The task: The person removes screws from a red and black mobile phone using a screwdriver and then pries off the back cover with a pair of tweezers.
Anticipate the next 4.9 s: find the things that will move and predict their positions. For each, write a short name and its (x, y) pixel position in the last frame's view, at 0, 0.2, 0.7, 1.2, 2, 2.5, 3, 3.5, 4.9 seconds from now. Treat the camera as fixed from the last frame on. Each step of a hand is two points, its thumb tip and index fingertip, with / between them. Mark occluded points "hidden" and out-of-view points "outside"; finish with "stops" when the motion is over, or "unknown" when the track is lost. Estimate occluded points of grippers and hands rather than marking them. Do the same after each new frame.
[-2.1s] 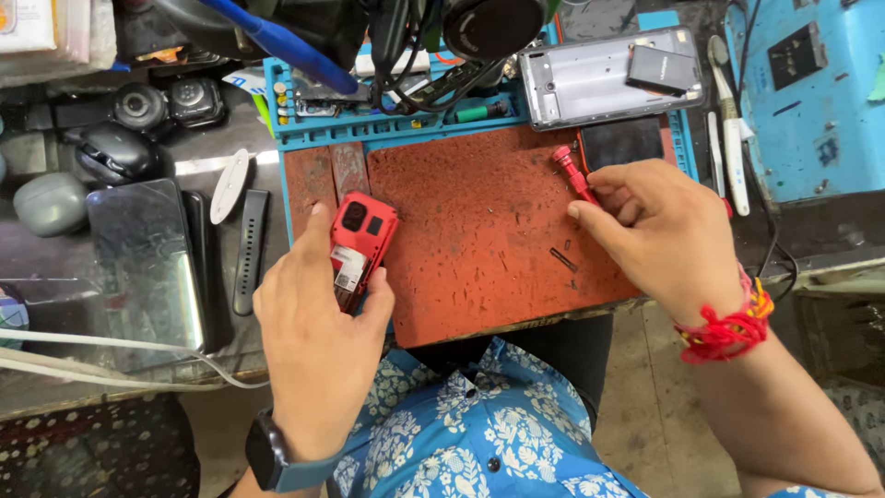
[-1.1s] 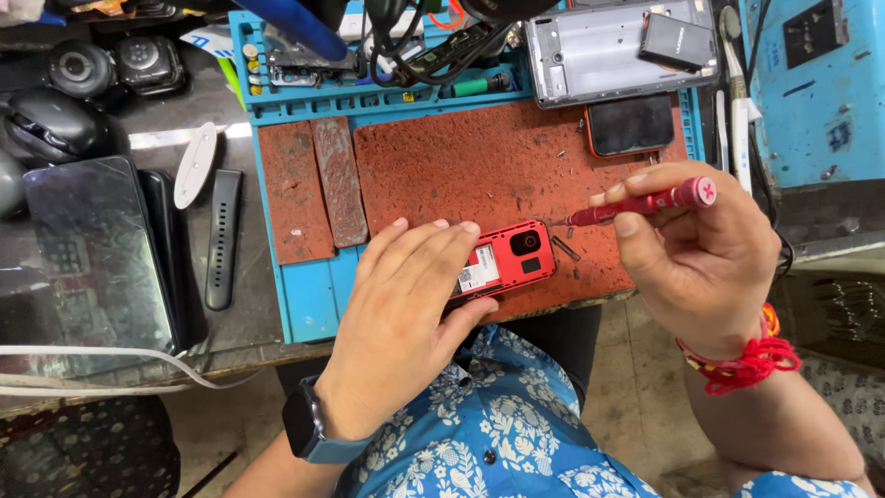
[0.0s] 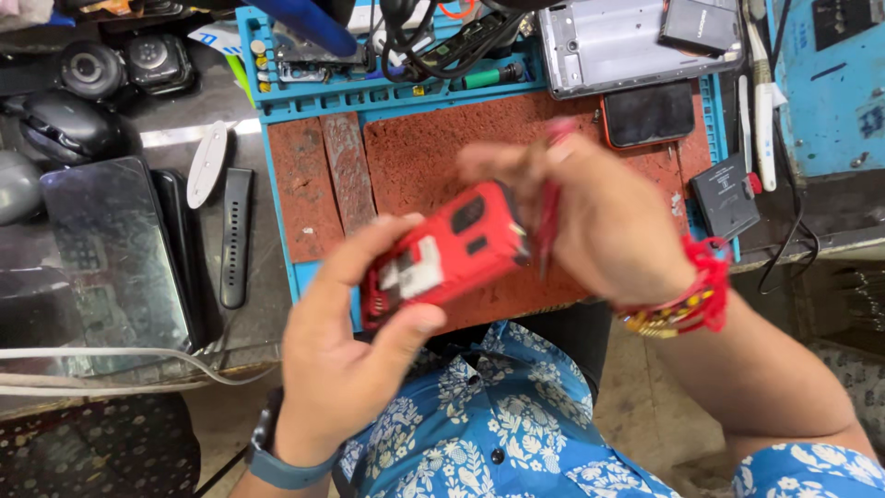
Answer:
red and black mobile phone: (445, 257) (509, 272) (509, 262) (506, 262) (498, 264) stops
red precision screwdriver: (549, 201) (653, 148) (644, 212) (625, 219) (588, 223) (576, 227) (580, 229) (583, 230) (553, 228)
left hand: (436, 313)/(391, 227) (498, 326)/(481, 249) (502, 306)/(495, 255) (501, 305)/(492, 254) (492, 306)/(484, 257) stops
right hand: (555, 146)/(533, 183) (691, 114)/(654, 121) (636, 222)/(649, 193) (613, 230)/(631, 201) (587, 263)/(587, 225) (619, 269)/(563, 227) (628, 262)/(574, 207) (672, 268)/(616, 248) (581, 283)/(620, 232)

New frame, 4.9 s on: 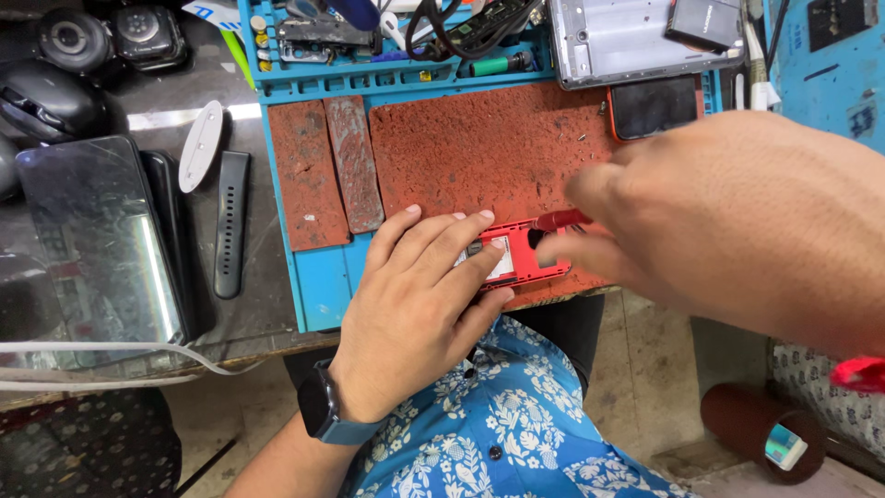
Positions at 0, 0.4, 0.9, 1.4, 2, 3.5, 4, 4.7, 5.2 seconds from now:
red and black mobile phone: (510, 255) (512, 256) (510, 257) (509, 256) (513, 252) (487, 256) (450, 275) (485, 257) (490, 260)
red precision screwdriver: (567, 219) (546, 224) (544, 226) (541, 223) (595, 149) (642, 258) (642, 240) (618, 259) (615, 269)
left hand: (503, 297)/(498, 246) (506, 296)/(499, 249) (504, 298)/(496, 248) (504, 297)/(496, 247) (508, 300)/(497, 244) (494, 300)/(473, 245) (462, 316)/(428, 268) (490, 305)/(465, 239) (495, 305)/(471, 238)
right hand: (595, 273)/(633, 224) (612, 263)/(613, 227) (607, 263)/(600, 226) (619, 268)/(605, 240) (607, 167)/(598, 142) (632, 281)/(629, 250) (632, 253)/(632, 233) (615, 283)/(615, 259) (614, 293)/(614, 265)

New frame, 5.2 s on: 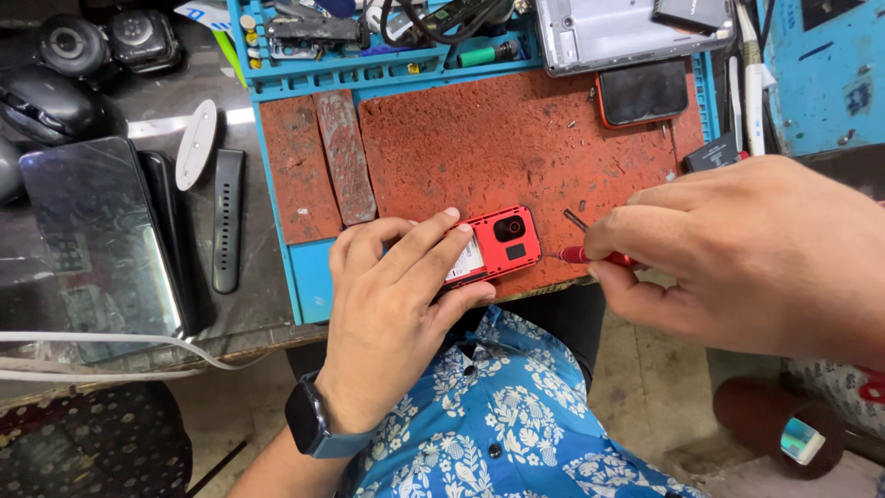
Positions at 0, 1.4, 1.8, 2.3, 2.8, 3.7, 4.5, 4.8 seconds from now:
red precision screwdriver: (606, 256) hidden (560, 258) (566, 256) (556, 237) (533, 259) hidden hidden
left hand: (488, 296)/(461, 229) (486, 298)/(463, 230) (486, 296)/(460, 229) (487, 295)/(462, 229) (497, 297)/(465, 228) (461, 249)/(455, 205) (464, 298)/(429, 220) (465, 297)/(428, 220)
right hand: (606, 280)/(605, 252) (651, 326)/(580, 285) (627, 312)/(596, 264) (648, 309)/(610, 271) (614, 276)/(577, 248) (576, 298)/(583, 265) (558, 309)/(569, 276) (579, 333)/(567, 302)

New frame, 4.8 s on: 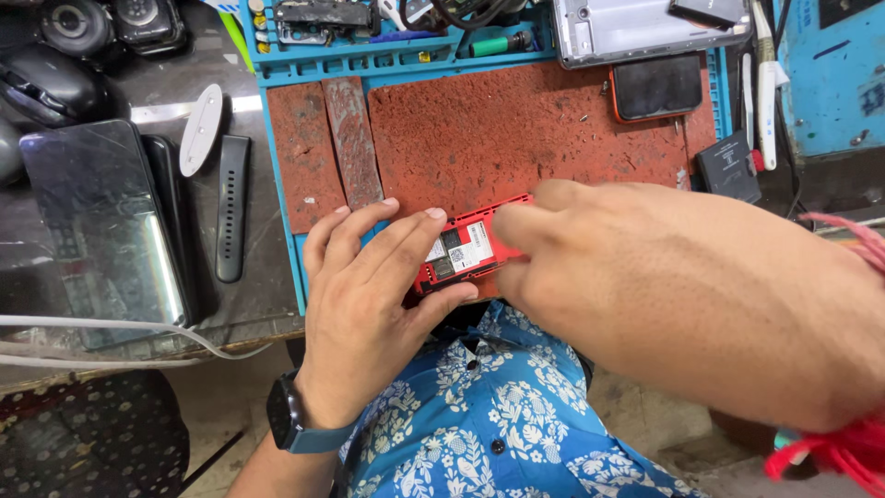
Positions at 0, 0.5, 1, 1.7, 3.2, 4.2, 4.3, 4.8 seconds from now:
red and black mobile phone: (477, 243) (476, 246) (477, 248) (479, 247) (513, 255) stops
left hand: (470, 293)/(436, 214) (468, 293)/(436, 214) (466, 295)/(437, 216) (467, 296)/(438, 217) (486, 317)/(472, 234) (485, 310)/(465, 228) stops
right hand: (587, 330)/(574, 299) (599, 335)/(542, 264) (615, 334)/(543, 264) (630, 311)/(614, 279) (581, 293)/(587, 265) (621, 354)/(574, 307) (606, 363)/(581, 313) (641, 353)/(571, 292)

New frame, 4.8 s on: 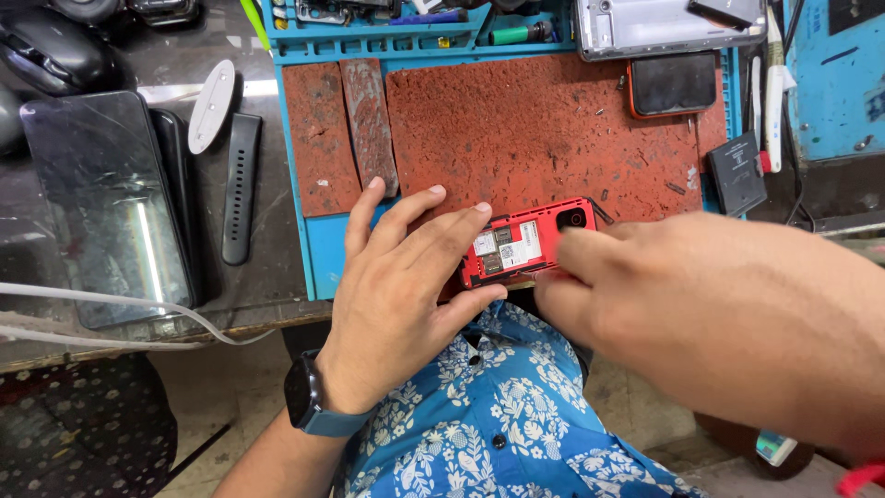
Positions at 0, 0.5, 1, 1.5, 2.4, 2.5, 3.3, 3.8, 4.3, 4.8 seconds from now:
red precision screwdriver: hidden hidden (556, 261) (535, 200) hidden hidden hidden hidden hidden (539, 218)
left hand: (498, 298)/(484, 213) (498, 298)/(485, 213) (507, 302)/(494, 214) (505, 213)/(506, 194) (497, 297)/(473, 205) (497, 299)/(473, 205) (497, 296)/(469, 206) stops
right hand: (653, 345)/(584, 283) (650, 335)/(589, 277) (654, 327)/(584, 274) (597, 247)/(573, 211) (649, 256)/(617, 222) (640, 278)/(599, 237) (623, 276)/(579, 237) (646, 264)/(602, 224) (584, 262)/(596, 222) (617, 264)/(612, 242)

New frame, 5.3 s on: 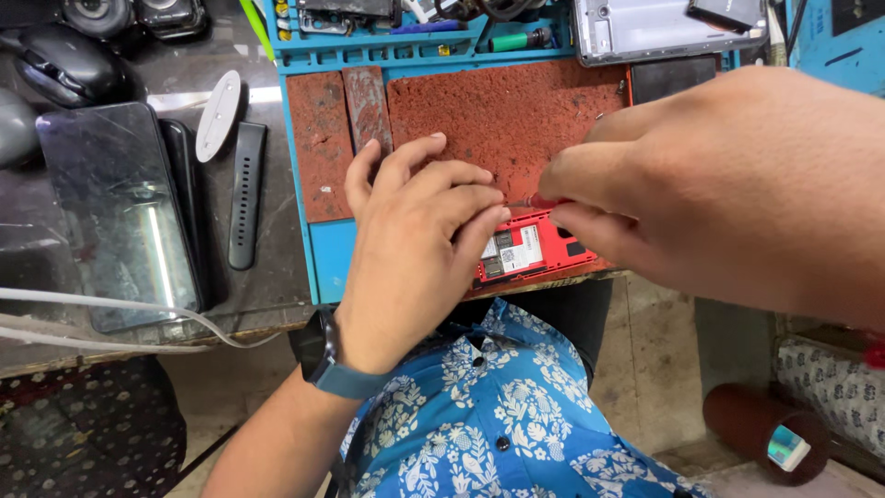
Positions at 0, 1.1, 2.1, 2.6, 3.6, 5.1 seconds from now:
red and black mobile phone: (530, 246) (506, 253) (466, 275) (471, 275) (504, 259) (486, 248)
red precision screwdriver: (545, 202) (476, 226) hidden hidden hidden hidden
left hand: (498, 214)/(496, 200) (483, 302)/(428, 186) (481, 304)/(426, 192) (482, 301)/(406, 176) (485, 302)/(395, 166) (474, 302)/(457, 194)
right hand: (568, 236)/(553, 192) (517, 261)/(539, 218) (520, 283)/(521, 243) (535, 273)/(514, 232) (564, 274)/(505, 225) (558, 312)/(547, 274)

